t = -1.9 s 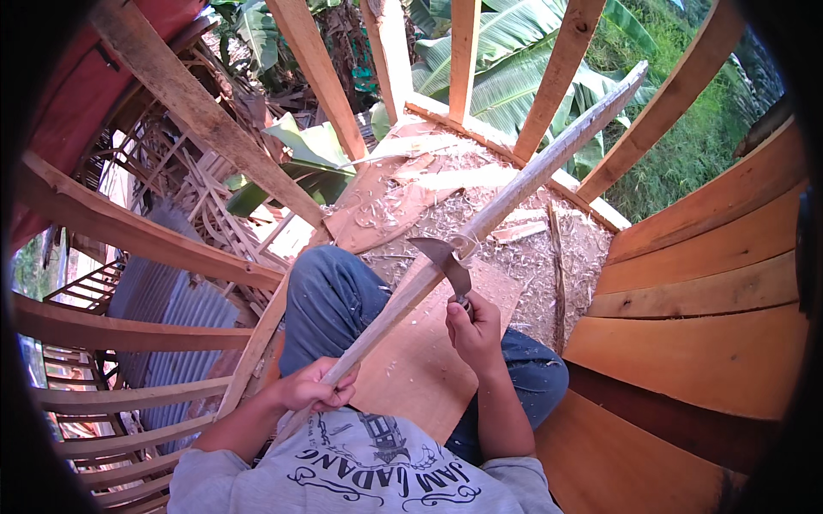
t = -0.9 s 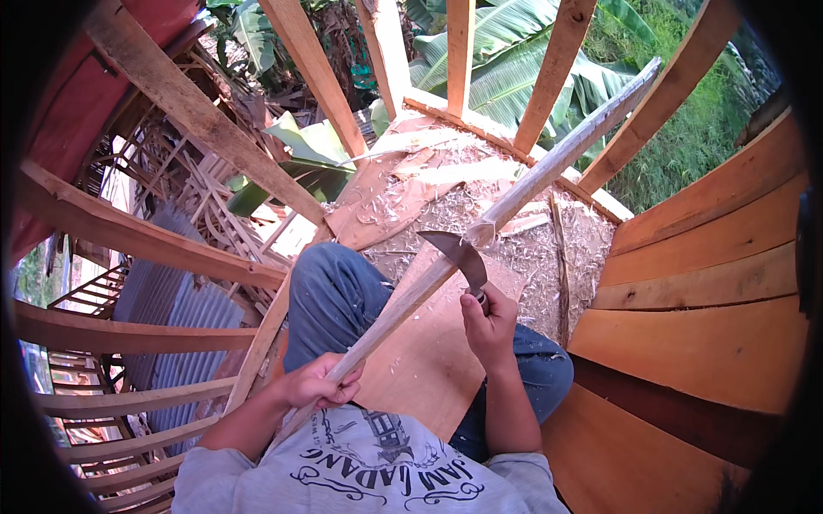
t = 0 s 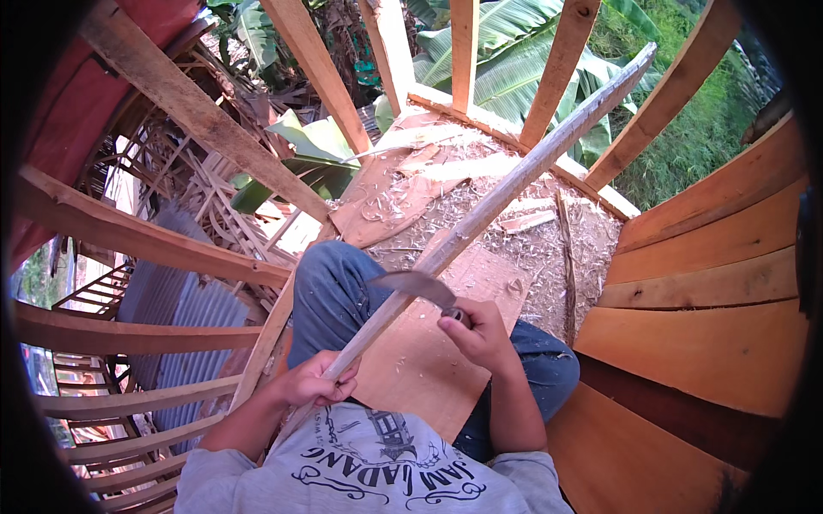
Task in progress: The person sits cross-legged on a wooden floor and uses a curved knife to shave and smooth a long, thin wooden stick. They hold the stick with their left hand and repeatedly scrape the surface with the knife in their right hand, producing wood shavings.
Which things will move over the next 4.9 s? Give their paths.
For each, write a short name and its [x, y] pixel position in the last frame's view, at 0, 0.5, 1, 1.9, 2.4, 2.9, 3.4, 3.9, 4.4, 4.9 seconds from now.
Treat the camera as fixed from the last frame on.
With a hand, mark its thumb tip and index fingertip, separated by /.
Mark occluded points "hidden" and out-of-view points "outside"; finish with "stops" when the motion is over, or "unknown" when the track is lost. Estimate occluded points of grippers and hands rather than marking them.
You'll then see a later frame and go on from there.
long thin wooden stick: [471, 229] [489, 250] [482, 244] [451, 253] [439, 256] [418, 249] [415, 256] stops
curved knife: [432, 290] [584, 248] [467, 276] [432, 276] [413, 276] [392, 279] [371, 293] [366, 305] [381, 289] [372, 288]
left hand: [341, 399]/[336, 380] [337, 400]/[338, 386] [342, 402]/[339, 384] [338, 352]/[336, 360] [340, 354]/[337, 359] [340, 351]/[336, 357] [343, 353]/[339, 358] stops
right hand: [451, 304]/[460, 323] [576, 262]/[546, 281] [468, 305]/[476, 322] [426, 295]/[450, 301] [415, 286]/[450, 304] [390, 294]/[427, 311] [384, 298]/[421, 311] [383, 305]/[420, 311] [392, 293]/[425, 303] [378, 300]/[410, 305]

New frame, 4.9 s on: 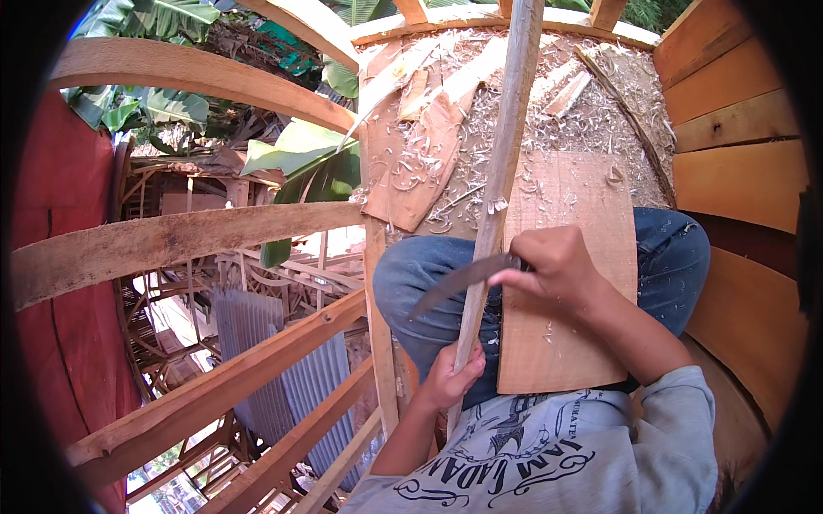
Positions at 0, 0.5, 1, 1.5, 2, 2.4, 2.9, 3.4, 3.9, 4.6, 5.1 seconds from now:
long thin wooden stick: [496, 202] [496, 201] [499, 202] [506, 188] [507, 192] [510, 193] [504, 194] [510, 178] [511, 197] [503, 163] [518, 195]
curved knife: [475, 272] [479, 278] [482, 274] [500, 215] [503, 221] [504, 224] [489, 276] [513, 199] [521, 179] [510, 185] [530, 181]
right hand: [490, 283]/[526, 265] [502, 258]/[543, 252] [499, 290]/[532, 273] [517, 225]/[541, 228] [517, 258]/[530, 254] [520, 247]/[527, 243] [519, 295]/[533, 286] [528, 221]/[540, 222] [538, 234]/[548, 234] [530, 218]/[544, 217] [546, 234]/[562, 236]

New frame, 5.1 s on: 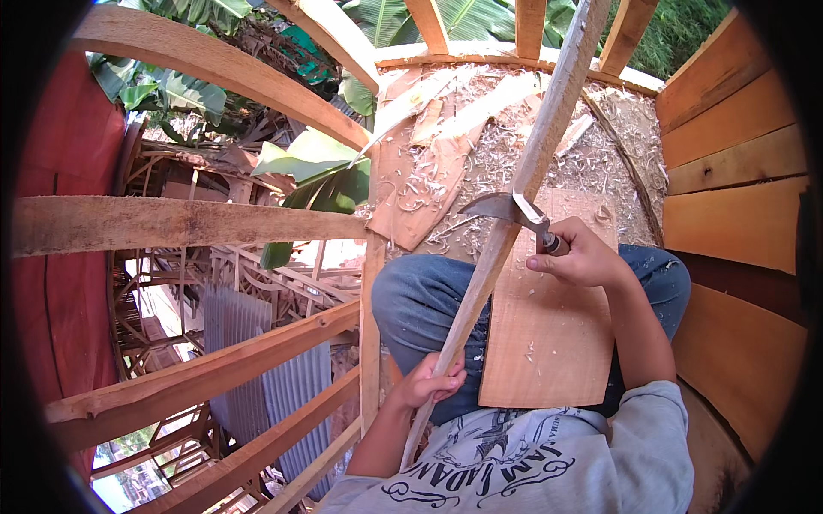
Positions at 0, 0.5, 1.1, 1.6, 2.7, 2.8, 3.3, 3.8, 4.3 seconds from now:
long thin wooden stick: [509, 224] [497, 211] [502, 211] [507, 209] [525, 212] [525, 211] [515, 230] [515, 220] [497, 224]
curved knife: [521, 212] [527, 190] [502, 258] [499, 254] [522, 243] [492, 290] [518, 214] [530, 196] [510, 208]
right hand: [531, 260]/[546, 263] [529, 221]/[545, 231] [522, 296]/[541, 292] [511, 275]/[531, 268] [529, 262]/[539, 262] [515, 279]/[530, 275] [524, 241]/[534, 246] [539, 216]/[545, 217] [523, 268]/[541, 272]

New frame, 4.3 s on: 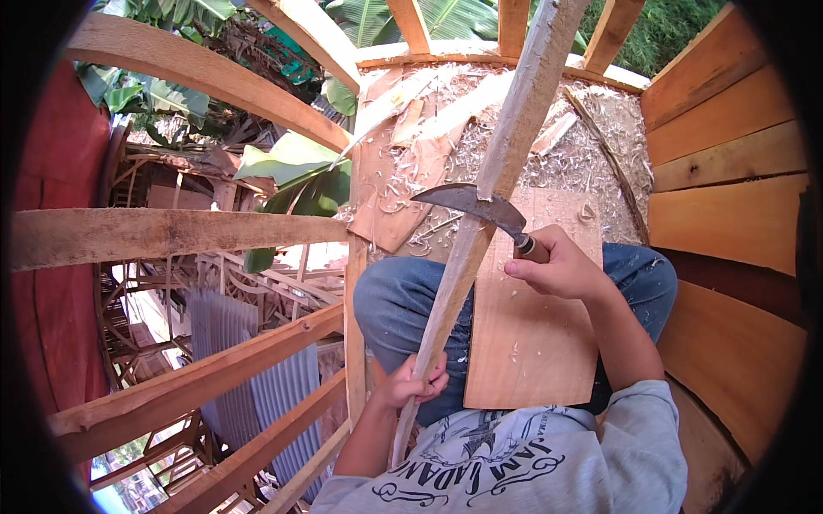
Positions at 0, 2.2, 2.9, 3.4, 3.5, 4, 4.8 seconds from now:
long thin wooden stick: [480, 225] [515, 218] [492, 215] [499, 203] [495, 203] stops
curved knife: [492, 209] [525, 196] [505, 201] [459, 284] [469, 257] [456, 320] [455, 316]
right hand: [506, 270]/[525, 274] [516, 255]/[542, 266] [506, 244]/[530, 260] [489, 311]/[509, 308] [493, 296]/[513, 298] [489, 312]/[513, 308] [488, 313]/[511, 306]

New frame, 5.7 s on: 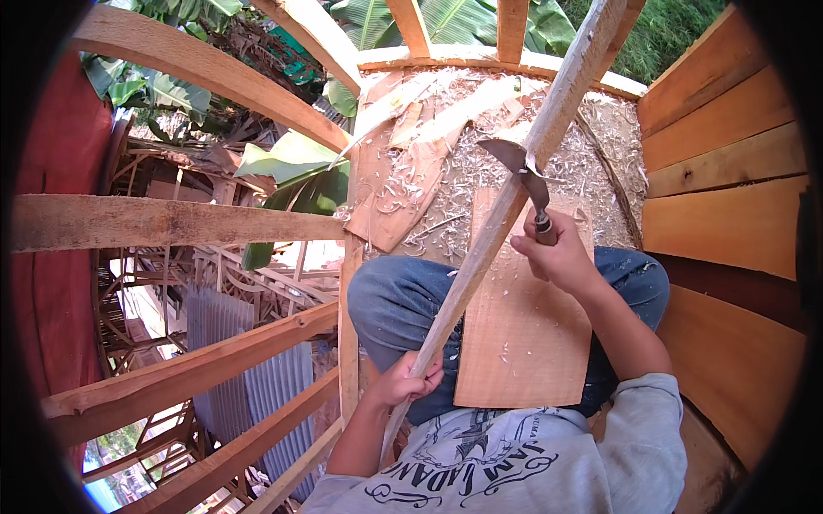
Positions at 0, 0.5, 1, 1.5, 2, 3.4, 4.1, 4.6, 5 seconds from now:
long thin wooden stick: [507, 209] [498, 210] [510, 215] [503, 202] [499, 224] [470, 225] [469, 230] [455, 204] [451, 185]
curved knife: [529, 175] [542, 186] [543, 195] [623, 178] [538, 259] [487, 294] [521, 142] [511, 141] [465, 208]
right hand: [513, 238]/[524, 243] [530, 256]/[537, 251] [526, 264]/[528, 261] [575, 236]/[591, 231] [533, 283]/[549, 289] [495, 309]/[541, 308] [516, 167]/[565, 191] [512, 157]/[560, 181] [483, 210]/[537, 217]

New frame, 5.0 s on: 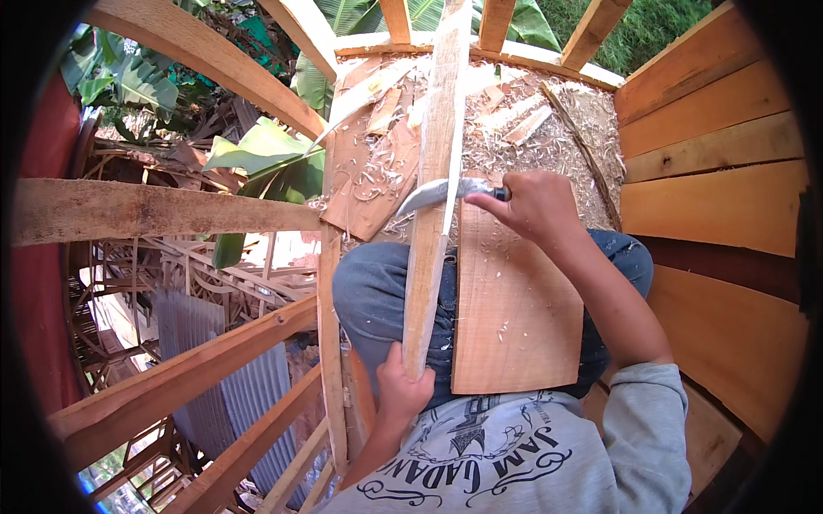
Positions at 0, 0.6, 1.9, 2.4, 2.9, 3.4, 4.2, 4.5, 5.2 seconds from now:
long thin wooden stick: [438, 167] [445, 152] [431, 190] [453, 173] [448, 174] [471, 169] [432, 199] [438, 205] [425, 248]
curved knife: [457, 189] [547, 139] [467, 172] [555, 68] [489, 136] [545, 140] [537, 171] [559, 196] [449, 224]
left hand: [425, 364]/[415, 358] [422, 367]/[417, 353] [414, 378]/[419, 348] [416, 379]/[419, 356] [416, 377]/[417, 350] [419, 376]/[420, 351] [412, 378]/[403, 364] stops
right hand: [477, 190]/[527, 199] [553, 155]/[578, 193] [475, 188]/[527, 199] [559, 90]/[578, 133] [498, 149]/[545, 170] [549, 149]/[574, 177] [548, 186]/[565, 209] [555, 216]/[567, 227] [463, 241]/[514, 244]

